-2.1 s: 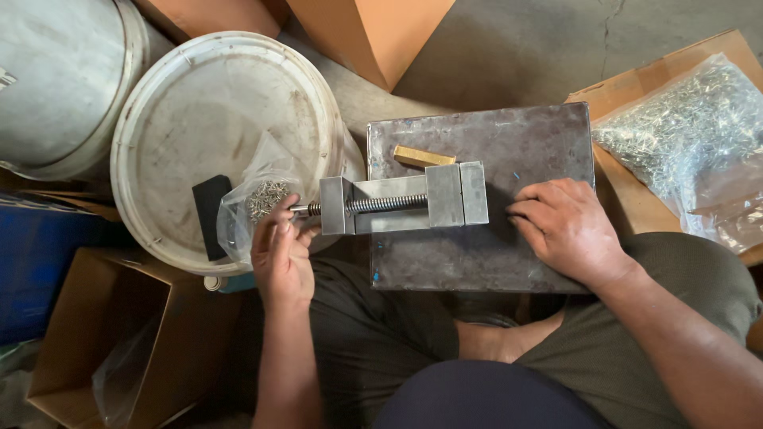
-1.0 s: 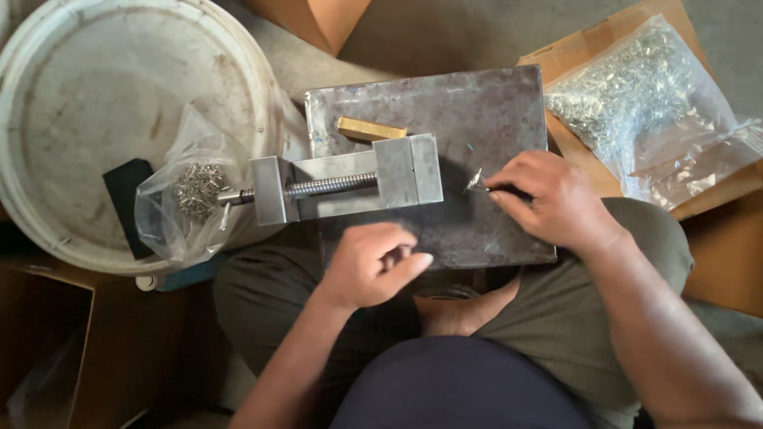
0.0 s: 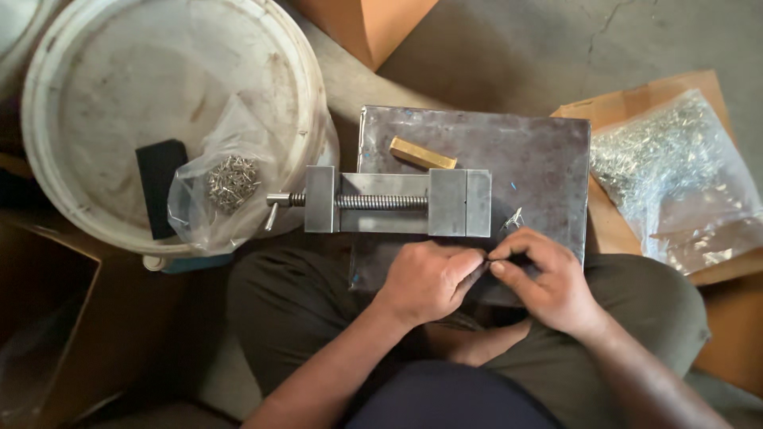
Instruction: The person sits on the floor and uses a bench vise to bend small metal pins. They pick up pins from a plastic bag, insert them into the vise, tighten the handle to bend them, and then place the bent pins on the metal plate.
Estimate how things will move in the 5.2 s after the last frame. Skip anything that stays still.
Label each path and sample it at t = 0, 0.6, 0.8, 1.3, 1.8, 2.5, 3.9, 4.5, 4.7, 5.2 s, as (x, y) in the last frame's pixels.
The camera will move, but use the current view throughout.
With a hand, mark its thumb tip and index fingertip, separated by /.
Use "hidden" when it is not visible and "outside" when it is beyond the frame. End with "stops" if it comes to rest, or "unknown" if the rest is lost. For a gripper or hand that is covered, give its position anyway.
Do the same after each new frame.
small metal pin: (486, 257) (472, 189) (470, 190) (469, 191) (466, 186) (466, 186) hidden hidden hidden hidden
small metal pin: hidden hidden hidden hidden hidden (509, 217) (471, 184) hidden hidden hidden
left hand: (484, 271)/(475, 266) (485, 260)/(476, 248) (485, 260)/(475, 252) (486, 260)/(476, 251) (479, 256)/(470, 250) (485, 260)/(469, 246) (485, 261)/(476, 251) (482, 258)/(474, 250) (480, 257)/(471, 248) (478, 253)/(470, 245)
right hand: (500, 266)/(501, 256) (487, 191)/(493, 186) (482, 189)/(489, 184) (478, 198)/(480, 187) (538, 215)/(538, 205) (514, 226)/(520, 216) (482, 183)/(484, 175) (541, 188)/(538, 177) (531, 209)/(530, 199) (507, 228)/(512, 206)

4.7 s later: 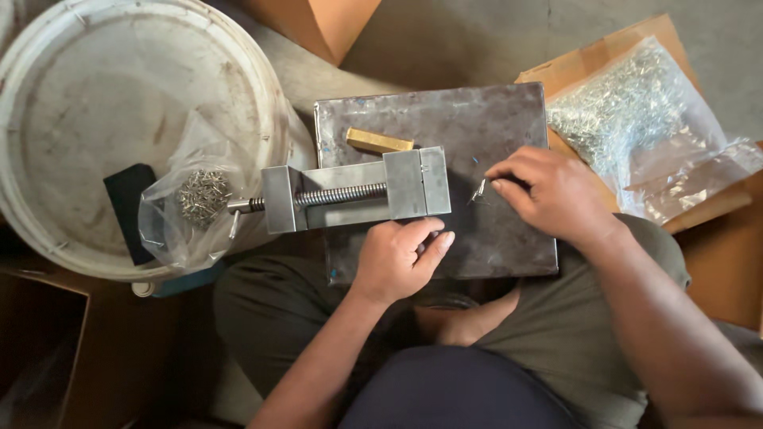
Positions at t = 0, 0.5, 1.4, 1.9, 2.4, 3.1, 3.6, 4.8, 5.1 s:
small metal pin: hidden hidden (476, 194) (461, 222) (456, 230) (426, 168) (425, 168) hidden hidden
right hand: (496, 184)/(495, 175) (476, 206)/(478, 184) (484, 194)/(488, 189) (470, 223)/(477, 209) (468, 235)/(467, 222) (438, 170)/(438, 161) (448, 171)/(441, 156) (479, 215)/(483, 207) (492, 213)/(487, 206)

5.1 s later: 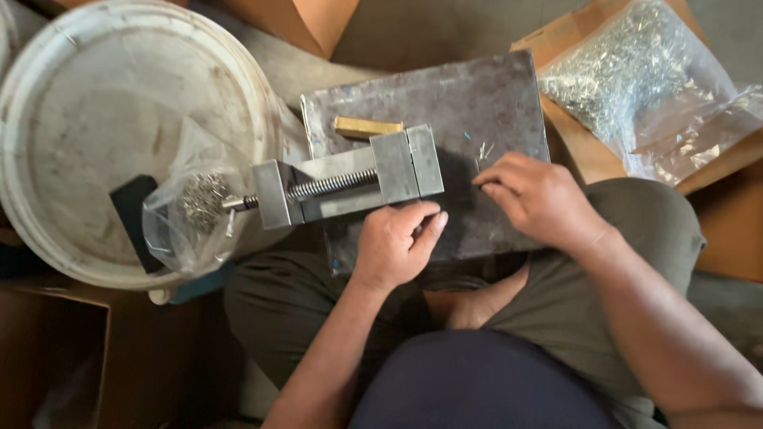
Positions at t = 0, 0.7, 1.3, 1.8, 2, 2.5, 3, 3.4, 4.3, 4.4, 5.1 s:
small metal pin: hidden (463, 192) (457, 216) (432, 134) (418, 137) (421, 141) hidden hidden hidden hidden hidden
small metal pin: hidden hidden hidden hidden hidden hidden hidden (499, 153) (463, 203) (461, 209) (440, 138)
left hand: (444, 217)/(437, 212) (447, 214)/(440, 210) (456, 225)/(446, 226) (453, 223)/(448, 207) (451, 223)/(448, 207) (454, 220)/(450, 208) (455, 222)/(449, 210) (457, 221)/(452, 209) (454, 218)/(448, 205) (454, 217)/(444, 214) (455, 226)/(451, 210)
right hand: (487, 189)/(482, 182) (477, 201)/(476, 190) (471, 217)/(470, 210) (446, 142)/(447, 131) (428, 134)/(429, 126) (433, 142)/(430, 131) (464, 131)/(456, 118) (511, 158)/(511, 148) (482, 199)/(478, 205) (475, 202)/(473, 209) (453, 143)/(454, 133)

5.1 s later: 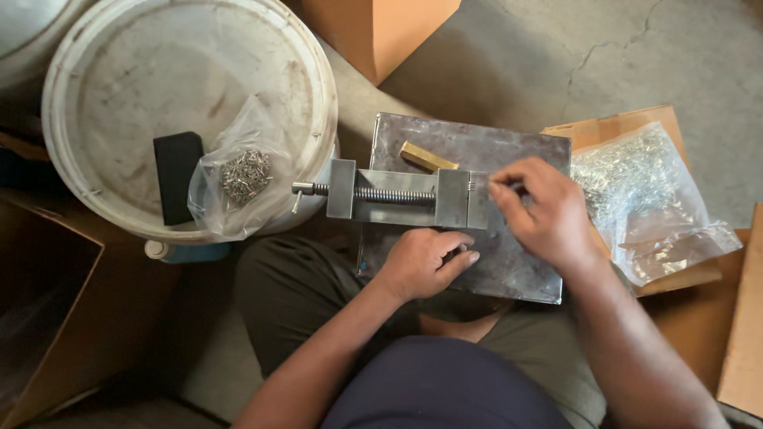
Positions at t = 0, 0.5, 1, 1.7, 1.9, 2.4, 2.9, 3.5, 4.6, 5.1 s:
small metal pin: (488, 181) (471, 180) hidden hidden hidden hidden hidden hidden hidden hidden
small metal pin: hidden hidden hidden hidden (506, 215) (487, 247) (474, 249) (487, 182) hidden hidden
right hand: (498, 188)/(500, 180) (478, 186)/(480, 177) (526, 200)/(526, 192) (507, 200)/(518, 198) (504, 202)/(515, 202) (493, 249)/(498, 251) (483, 256)/(482, 246) (501, 184)/(503, 178) (520, 186)/(518, 177) (512, 222)/(513, 212)

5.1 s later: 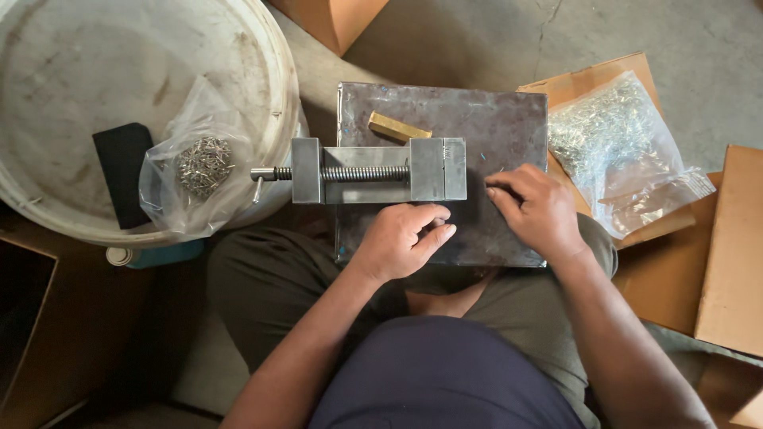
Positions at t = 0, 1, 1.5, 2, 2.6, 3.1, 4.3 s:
small metal pin: hidden hidden (477, 174) (458, 229) (465, 181) (449, 161) hidden
left hand: (451, 231)/(445, 218) (452, 230)/(445, 218) (453, 232)/(446, 218) (461, 240)/(447, 234) (455, 238)/(450, 222) stops
right hand: (492, 191)/(492, 181) (495, 179)/(497, 170) (481, 177)/(486, 174) (464, 219)/(467, 215) (480, 182)/(486, 177) (458, 166)/(459, 158) (492, 183)/(494, 178)

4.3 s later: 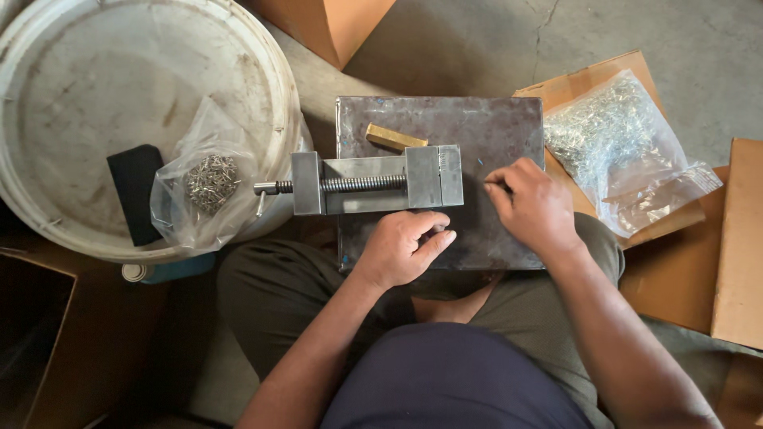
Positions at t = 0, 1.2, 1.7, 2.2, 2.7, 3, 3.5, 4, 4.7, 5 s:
small metal pin: (485, 184) (447, 172) (439, 167) hidden hidden hidden hidden hidden hidden hidden
left hand: (452, 237)/(445, 224) (449, 241)/(444, 225) (447, 240)/(443, 224) (427, 245)/(421, 232) (389, 251)/(382, 243) (383, 252)/(375, 246) (385, 254)/(376, 251) (390, 253)/(380, 249) (446, 272)/(434, 265) (437, 268)/(424, 261)
right hand: (489, 187)/(491, 182) (463, 171)/(468, 168) (449, 170)/(452, 162) (535, 173)/(538, 165) (574, 203)/(577, 194) (528, 192)/(554, 168) (531, 187)/(558, 162) (546, 182)/(555, 174) (511, 151)/(512, 152) (518, 164)/(520, 164)

